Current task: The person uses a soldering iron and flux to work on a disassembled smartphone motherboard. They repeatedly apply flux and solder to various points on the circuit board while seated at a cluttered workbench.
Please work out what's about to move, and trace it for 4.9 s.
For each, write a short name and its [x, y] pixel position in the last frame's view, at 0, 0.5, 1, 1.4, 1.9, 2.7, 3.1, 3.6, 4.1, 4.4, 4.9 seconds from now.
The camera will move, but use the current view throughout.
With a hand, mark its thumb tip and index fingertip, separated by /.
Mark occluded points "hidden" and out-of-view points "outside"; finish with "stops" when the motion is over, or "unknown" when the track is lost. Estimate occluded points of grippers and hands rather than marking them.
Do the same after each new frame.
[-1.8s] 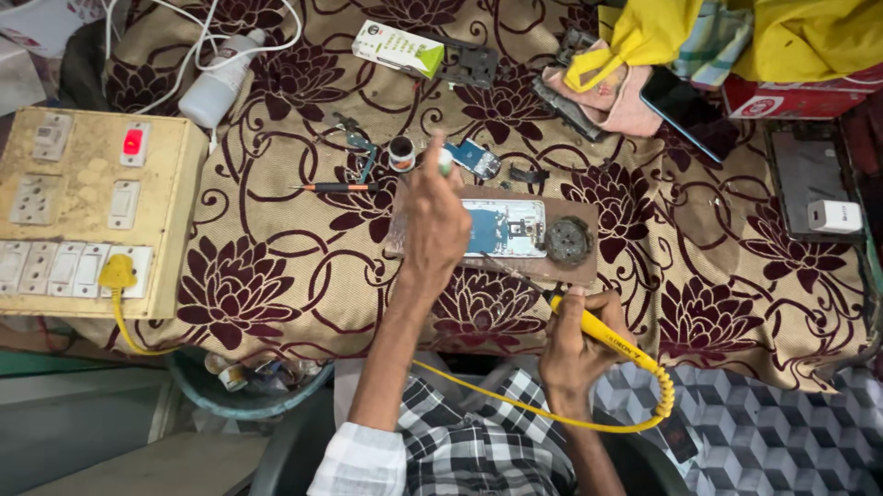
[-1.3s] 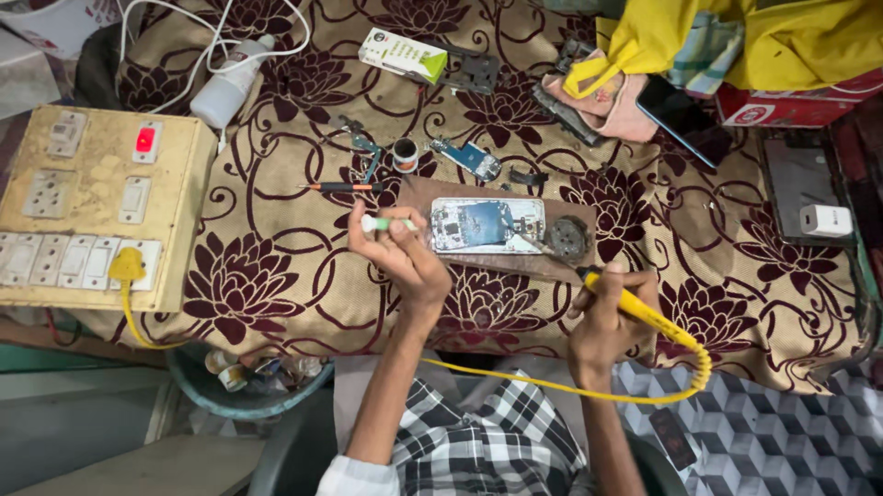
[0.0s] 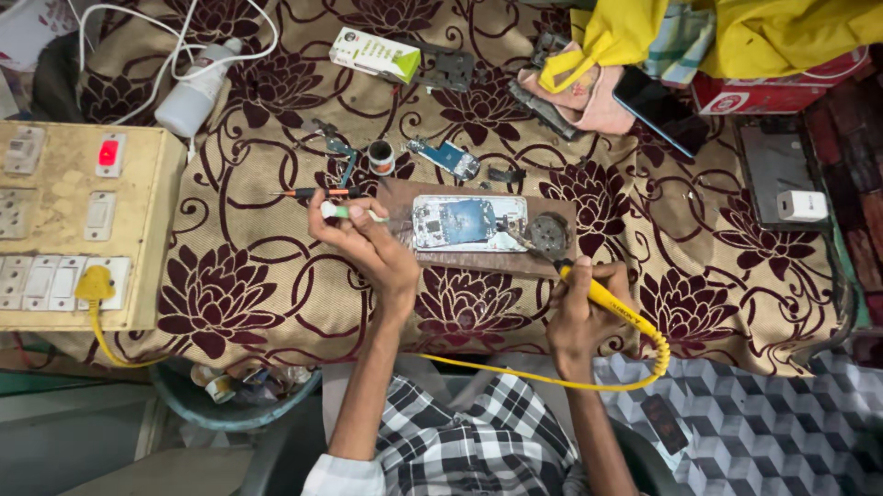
yellow soldering iron: [593, 289] [597, 301] [601, 308] [593, 308] [588, 278] [550, 274] [553, 277] [559, 275] [561, 280] [573, 270] [567, 261]
green and white pen-shaped tool: [346, 212] [334, 206] [345, 200] [359, 186] [380, 187] [394, 190] [388, 198] [389, 195] [399, 197] [407, 193] [410, 199]
left hand: [356, 209]/[325, 190] [344, 202]/[314, 183] [354, 196]/[322, 178] [370, 179]/[342, 156] [383, 185]/[368, 158] [405, 195]/[383, 168] [396, 198]/[381, 174] [396, 196]/[383, 172] [409, 193]/[381, 161] [416, 199]/[391, 164] [416, 202]/[397, 167]
right hand: [587, 260]/[583, 279] [597, 270]/[590, 290] [604, 280]/[598, 296] [597, 281]/[591, 295] [583, 271]/[578, 252] [543, 257]/[538, 263] [546, 261]/[541, 267] [555, 257]/[547, 265] [557, 260]/[550, 271] [568, 255]/[572, 250] [562, 244]/[557, 252]

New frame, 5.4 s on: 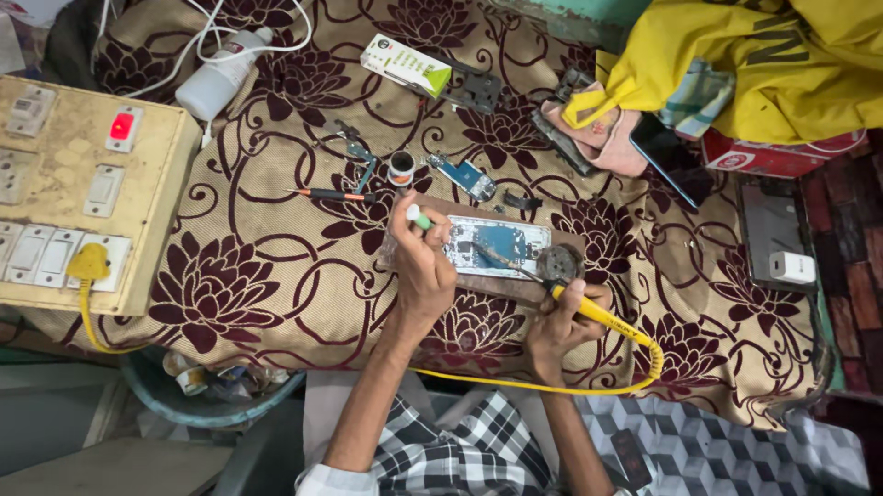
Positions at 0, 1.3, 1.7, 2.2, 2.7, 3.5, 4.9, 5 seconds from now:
yellow soldering iron: [579, 303] [583, 218] [630, 264] [691, 332] [686, 384] [671, 397] [738, 449] [761, 453]
green and white pen-shaped tool: [424, 222] [434, 222] [438, 230] [477, 246] [546, 274] [538, 336] [557, 336] [552, 309]
round tin of metal wool: [560, 265] [560, 265] [560, 265] [560, 265] [563, 274] [556, 277] [573, 286] [560, 278]
left hand: [430, 226]/[417, 195] [437, 246]/[425, 196] [439, 236]/[433, 204] [496, 246]/[498, 225] [571, 303]/[540, 248] [546, 296]/[546, 267] [584, 321]/[565, 276] [584, 307]/[557, 255]
right hand: [579, 284]/[571, 295] [571, 205]/[562, 225] [628, 239]/[609, 250] [703, 313]/[684, 321] [690, 362]/[685, 370] [671, 369]/[670, 381] [748, 422]/[728, 439] [785, 441]/[758, 442]

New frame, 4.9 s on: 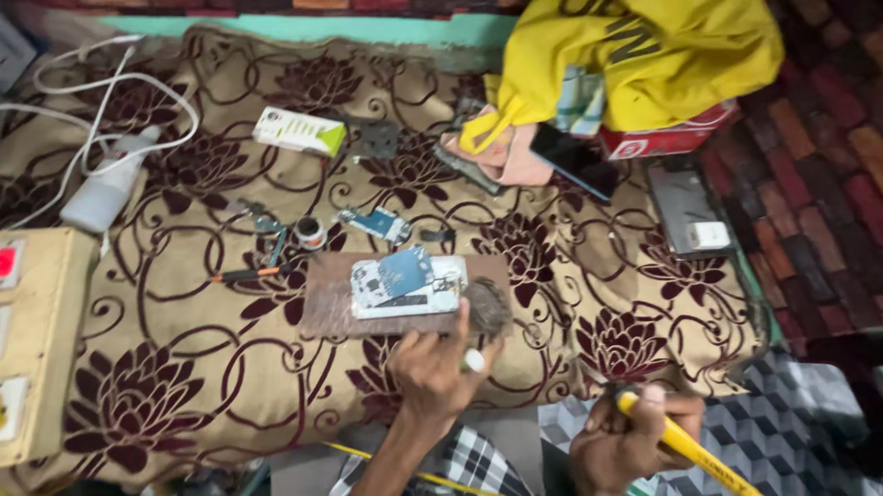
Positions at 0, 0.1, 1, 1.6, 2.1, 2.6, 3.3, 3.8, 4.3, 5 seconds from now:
yellow soldering iron: [654, 422] [675, 419] [626, 391] [620, 399] [546, 381] [569, 373] [557, 373] [555, 380] [558, 384] [510, 348]
green and white pen-shaped tool: [472, 360] [470, 333] [345, 287] [342, 289] [339, 290] [402, 292] [399, 283] [397, 280] [396, 287] [306, 290]
blue phone motherboard: [395, 276] [395, 276] [390, 291] [402, 291] [400, 298] [414, 302] [415, 303] [413, 302] [414, 314] [405, 304]
white smartphone frame: [410, 289] [410, 289] [407, 301] [411, 307] [395, 302] [410, 298] [406, 300] stops
round tin of metal wool: [483, 306] [477, 300] [485, 288] stops
left hand: [496, 338]/[463, 302] [500, 323]/[460, 282] [412, 322]/[379, 314] [397, 323]/[380, 304] [353, 304]/[350, 281] [414, 334]/[400, 270] [408, 327]/[391, 287] [417, 308]/[385, 291] [416, 312]/[407, 290] [285, 279]/[308, 276]
right hand: [655, 393]/[646, 414] [690, 402]/[673, 409] [625, 372]/[629, 371] [625, 404]/[632, 377] [538, 375]/[540, 356] [568, 370]/[572, 352] [560, 373]/[560, 353] [558, 373]/[556, 357] [561, 376]/[557, 360] [501, 347]/[498, 327]

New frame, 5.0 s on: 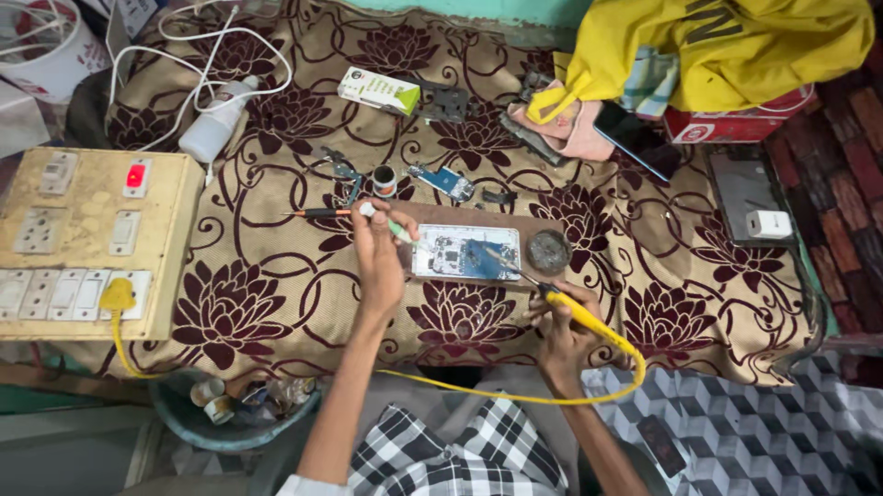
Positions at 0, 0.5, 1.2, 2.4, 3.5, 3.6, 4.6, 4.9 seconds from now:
yellow soldering iron: [571, 307] [566, 308] [568, 305] [577, 265] [570, 237] [568, 237] [557, 214] [627, 253]
green and white pen-shaped tool: [392, 226] [409, 237] [415, 238] [425, 245] [425, 248] [427, 248] [426, 248] [416, 246]
left hand: [376, 213]/[394, 214] [401, 227]/[411, 222] [412, 238]/[417, 217] [425, 247]/[428, 226] [426, 249]/[428, 218] [428, 249]/[431, 216] [427, 247]/[439, 241] [416, 245]/[432, 234]
right hand: [563, 304]/[559, 288] [561, 296]/[552, 292] [566, 290]/[556, 290] [566, 247]/[557, 259] [557, 219]/[551, 240] [555, 218]/[547, 242] [538, 202]/[543, 227] [624, 236]/[611, 236]

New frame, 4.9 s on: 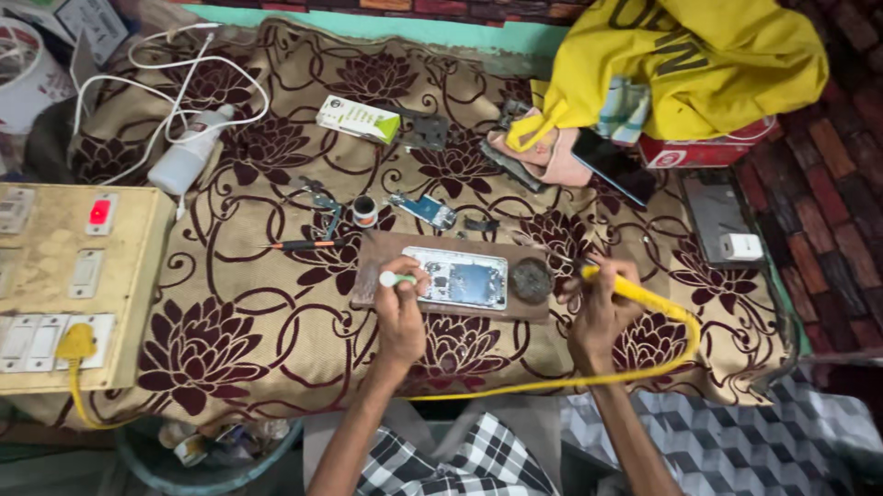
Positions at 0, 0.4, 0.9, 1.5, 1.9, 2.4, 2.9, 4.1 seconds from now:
yellow soldering iron: [613, 282] [635, 324] [637, 332] [657, 342] [660, 371] [694, 402] [631, 393] [681, 435]
green and white pen-shaped tool: [403, 280] [396, 278] [463, 282] [495, 294] [525, 286] [468, 296] [534, 334] [557, 384]
round tin of metal wool: [530, 280] [530, 280] [530, 280] [530, 280] [531, 291] [489, 256] [542, 276] [566, 302]
left hand: [403, 279]/[419, 267] [400, 274]/[412, 261] [462, 301]/[466, 284] [514, 314]/[492, 266] [551, 315]/[514, 278] [495, 286]/[468, 243] [538, 306]/[525, 261] [556, 328]/[541, 297]
right hand: [609, 267]/[597, 266] [643, 316]/[630, 306] [645, 329]/[634, 316] [670, 337]/[656, 322] [694, 370]/[658, 355] [689, 403]/[696, 378] [622, 388]/[628, 364] [687, 426]/[667, 405]

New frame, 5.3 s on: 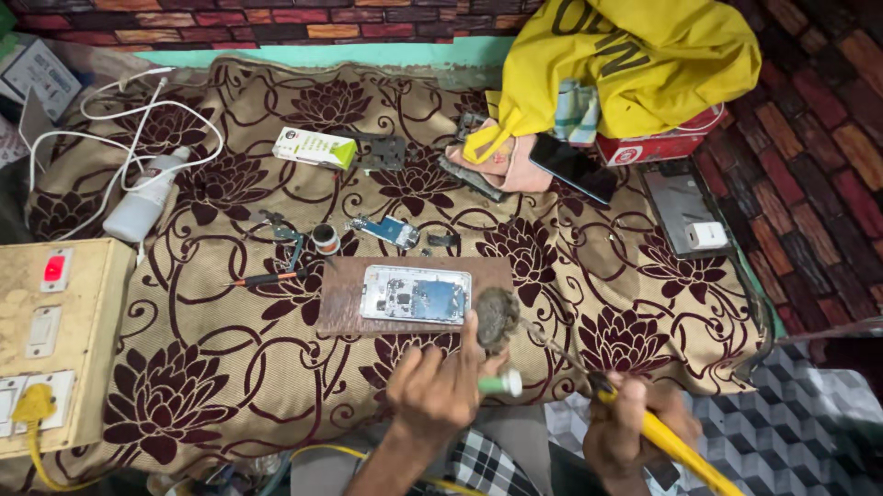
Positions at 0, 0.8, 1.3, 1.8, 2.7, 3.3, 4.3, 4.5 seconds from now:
yellow soldering iron: [637, 416] [642, 382] [661, 396] [543, 354] [519, 338] [521, 340] stops
green and white pen-shaped tool: [493, 384] [453, 301] [340, 432] [342, 275] [354, 253] [364, 280] [364, 292] [366, 291]
blue phone motherboard: [424, 299] [433, 282] [420, 291] stops
white smartphone frame: [415, 296] [425, 282] [417, 276] [417, 284] [420, 297] stops
round tin of metal wool: [494, 317] [494, 291] stops
left hand: [495, 345]/[466, 311] [453, 301]/[453, 287] [399, 392]/[385, 403] [338, 277]/[353, 263] [344, 244]/[363, 243] [349, 268]/[366, 262] [353, 285]/[370, 283] [360, 288]/[375, 287]
right hand: [631, 383]/[619, 390] [650, 380]/[641, 360] [683, 409]/[678, 389] [528, 364]/[539, 336] [510, 350]/[511, 321] [514, 330]/[509, 327] [517, 329]/[513, 337] [517, 328]/[514, 337]

